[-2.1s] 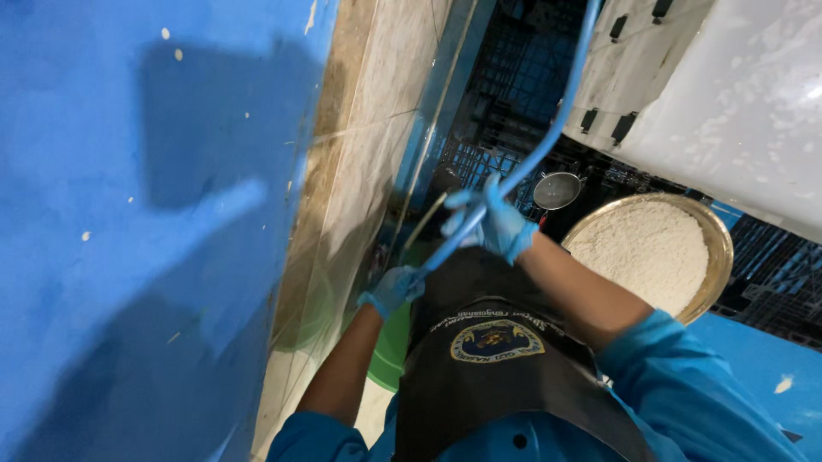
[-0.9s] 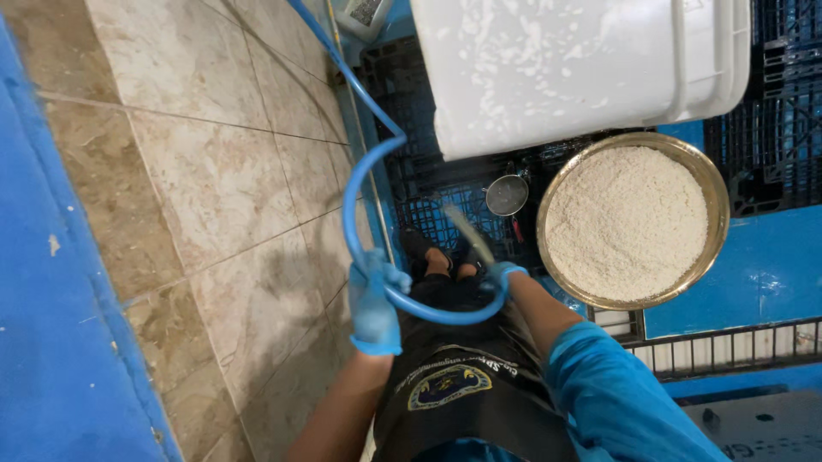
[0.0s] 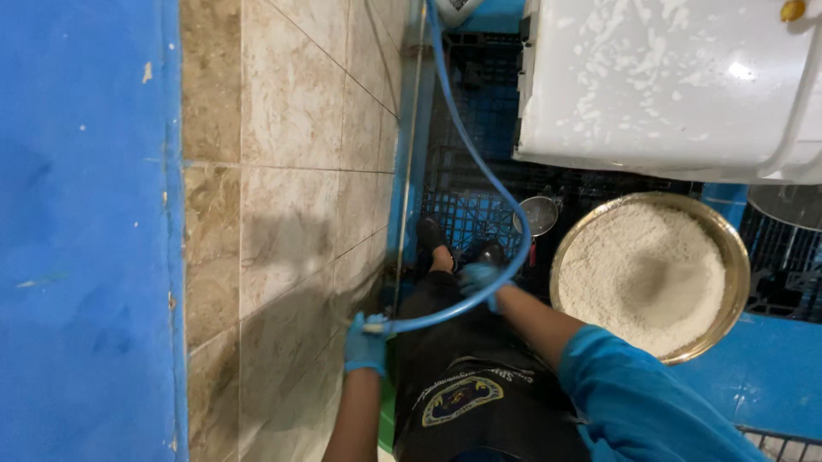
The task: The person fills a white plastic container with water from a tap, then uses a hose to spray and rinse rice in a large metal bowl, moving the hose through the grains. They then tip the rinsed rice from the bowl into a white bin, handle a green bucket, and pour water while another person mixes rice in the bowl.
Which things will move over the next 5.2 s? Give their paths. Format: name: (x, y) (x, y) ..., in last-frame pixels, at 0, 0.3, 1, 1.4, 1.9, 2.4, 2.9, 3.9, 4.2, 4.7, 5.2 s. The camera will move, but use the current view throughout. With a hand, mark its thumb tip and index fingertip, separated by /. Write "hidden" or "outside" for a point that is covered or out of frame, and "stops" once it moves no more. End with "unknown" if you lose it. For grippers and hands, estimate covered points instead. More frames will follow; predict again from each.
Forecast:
blue water hose with pale tip: (524, 237) (530, 220) (481, 203) (507, 185) (479, 141) (490, 151) (475, 144) (391, 146) (386, 154) (348, 198) (354, 247)
left hand: (359, 306)/(365, 308) (412, 262)/(426, 263) (537, 219)/(528, 227) outside outside outside (481, 225)/(502, 222) (411, 196)/(406, 192) (399, 196)/(390, 191) (362, 220)/(349, 222) (349, 254)/(338, 255)
right hand: (439, 281)/(442, 287) (558, 279)/(564, 280) (581, 190)/(606, 161) (548, 248)/(573, 231) (506, 226)/(529, 207) (507, 202)/(535, 182) (593, 73)/(624, 58) outside (656, 91)/(672, 89) (574, 170)/(581, 163) (617, 211)/(619, 194)

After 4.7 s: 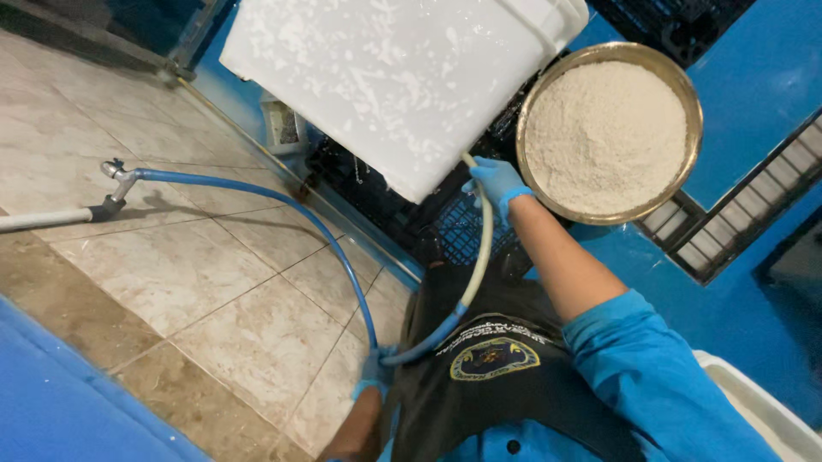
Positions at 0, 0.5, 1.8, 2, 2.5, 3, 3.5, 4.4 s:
blue water hose with pale tip: (375, 349) (414, 377) (425, 347) (429, 344) (405, 359) (394, 356) (401, 336) (428, 323)
left hand: (401, 344)/(395, 354) (419, 375)/(414, 384) (409, 344)/(399, 344) (411, 340)/(402, 342) (384, 356)/(388, 371) (375, 362)/(379, 363) (382, 333)/(385, 345) (402, 330)/(396, 330)
right hand: (471, 168)/(471, 156) (527, 156)/(515, 144) (688, 239)/(684, 239) (702, 249)/(697, 247) (635, 234)/(631, 235) (620, 207)/(613, 214) (641, 233)/(633, 231) (701, 258)/(697, 252)

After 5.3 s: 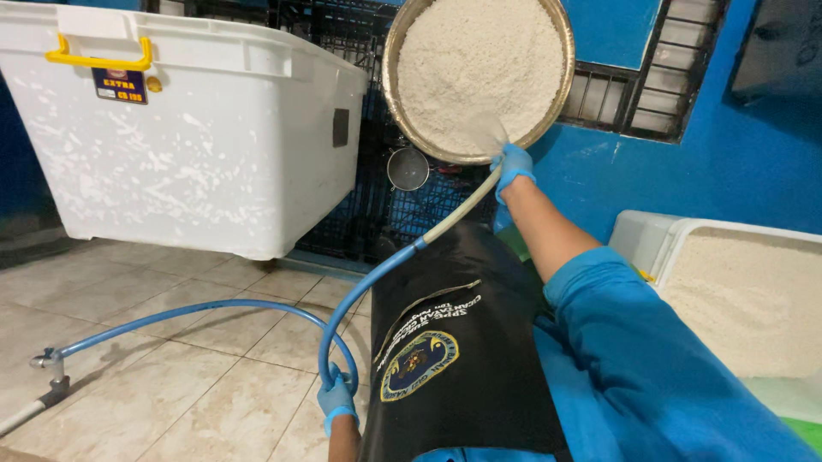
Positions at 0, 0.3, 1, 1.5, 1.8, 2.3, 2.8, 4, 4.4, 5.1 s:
blue water hose with pale tip: (324, 366) (317, 367) (316, 361) (319, 348) (327, 342) (343, 339) (333, 336) (283, 334) (282, 326) (283, 317)
left hand: (334, 361)/(343, 362) (331, 365)/(344, 372) (331, 359)/(342, 363) (329, 345)/(340, 354) (334, 342)/(339, 344) (347, 338)/(351, 346) (348, 340)/(351, 340) (314, 330)/(317, 346) (308, 318)/(319, 330) (307, 312)/(313, 325)
right hand: (505, 131)/(497, 136) (477, 132)/(470, 136) (488, 118)/(486, 108) (527, 127)/(522, 121) (557, 132)/(549, 127) (573, 118)/(571, 110) (532, 105)/(529, 99) (444, 124)/(445, 114) (453, 122)/(455, 111) (478, 135)/(479, 123)

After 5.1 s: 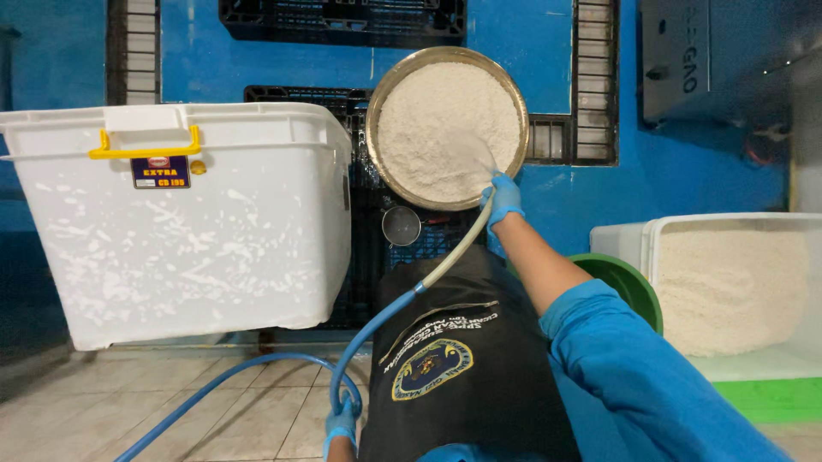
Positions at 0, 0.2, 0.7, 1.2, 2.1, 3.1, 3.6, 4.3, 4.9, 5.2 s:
blue water hose with pale tip: (335, 388) (336, 384) (340, 372) (344, 361) (347, 366) (333, 379) (326, 386) (329, 376) (334, 368) (334, 365)
left hand: (350, 380)/(355, 395) (350, 376)/(358, 394) (356, 372)/(355, 373) (357, 360)/(359, 367) (358, 358)/(367, 377) (351, 371)/(357, 383) (345, 373)/(355, 383) (347, 368)/(354, 374) (352, 364)/(357, 371) (351, 361)/(355, 368)
right hand: (494, 170)/(490, 162) (502, 170)/(497, 160) (530, 171)/(525, 165) (555, 177)/(551, 174) (518, 134)/(517, 128) (464, 141)/(460, 137) (453, 155)/(448, 155) (475, 142)/(471, 133) (500, 139)/(498, 129) (512, 139)/(510, 130)

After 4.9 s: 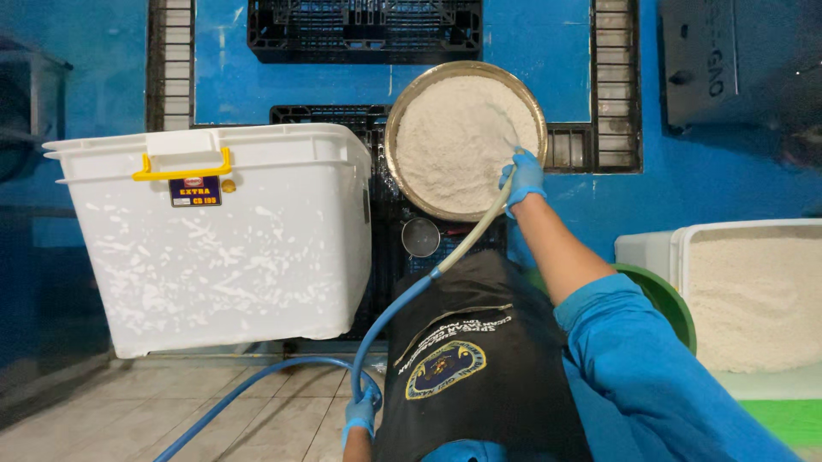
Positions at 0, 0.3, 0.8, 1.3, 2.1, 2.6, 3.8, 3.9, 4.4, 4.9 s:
blue water hose with pale tip: (356, 376) (355, 374) (361, 368) (360, 368) (360, 384) (363, 396) (354, 408) (355, 406) (358, 388) (368, 381)
left hand: (373, 373)/(378, 380) (372, 370)/(376, 377) (376, 366)/(379, 367) (375, 363)/(379, 365) (372, 384)/(375, 386) (380, 388)/(385, 400) (373, 396)/(384, 408) (374, 394)/(383, 407) (375, 380)/(379, 385) (384, 376)/(388, 390)
right hand: (516, 149)/(514, 139) (528, 149)/(526, 140) (547, 151)/(544, 144) (565, 166)/(559, 160) (544, 173)/(540, 169) (500, 146)/(498, 137) (468, 180)/(467, 186) (477, 182)/(474, 186) (517, 180)/(509, 175) (549, 177)/(544, 180)

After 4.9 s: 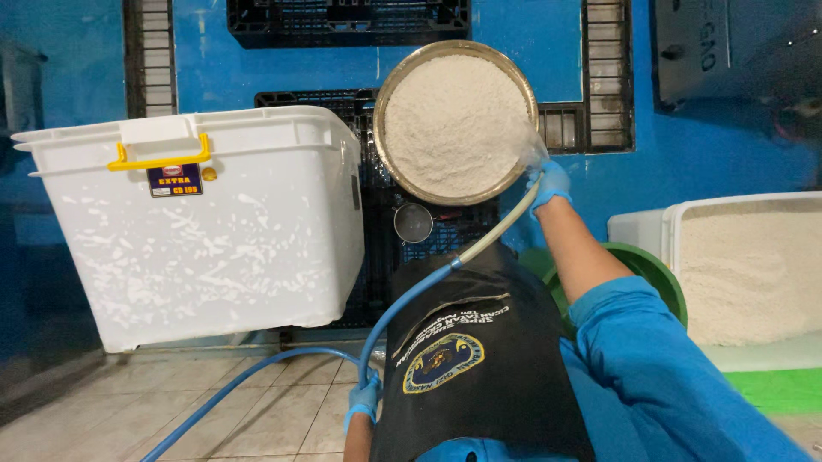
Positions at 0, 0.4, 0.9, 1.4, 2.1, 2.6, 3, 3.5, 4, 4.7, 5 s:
blue water hose with pale tip: (363, 366) (361, 362) (361, 364) (350, 373) (343, 386) (335, 391) (336, 393) (335, 391) (335, 384) (354, 374) (353, 374)
left hand: (380, 361)/(385, 375) (377, 355)/(381, 366) (377, 359)/(380, 363) (366, 368)/(370, 376) (362, 373)/(374, 386) (359, 377)/(372, 389) (360, 379)/(369, 387) (358, 380)/(369, 391) (356, 378)/(362, 388) (368, 370)/(370, 381) (367, 371)/(371, 383)
right hand: (541, 154)/(536, 157) (559, 160)/(553, 161) (562, 168)/(559, 166) (523, 178)/(520, 180) (488, 165)/(483, 168) (463, 174)/(458, 180) (468, 186)/(466, 195) (479, 197)/(476, 202) (500, 202)/(496, 204) (549, 186)/(546, 183) (541, 181)/(536, 180)

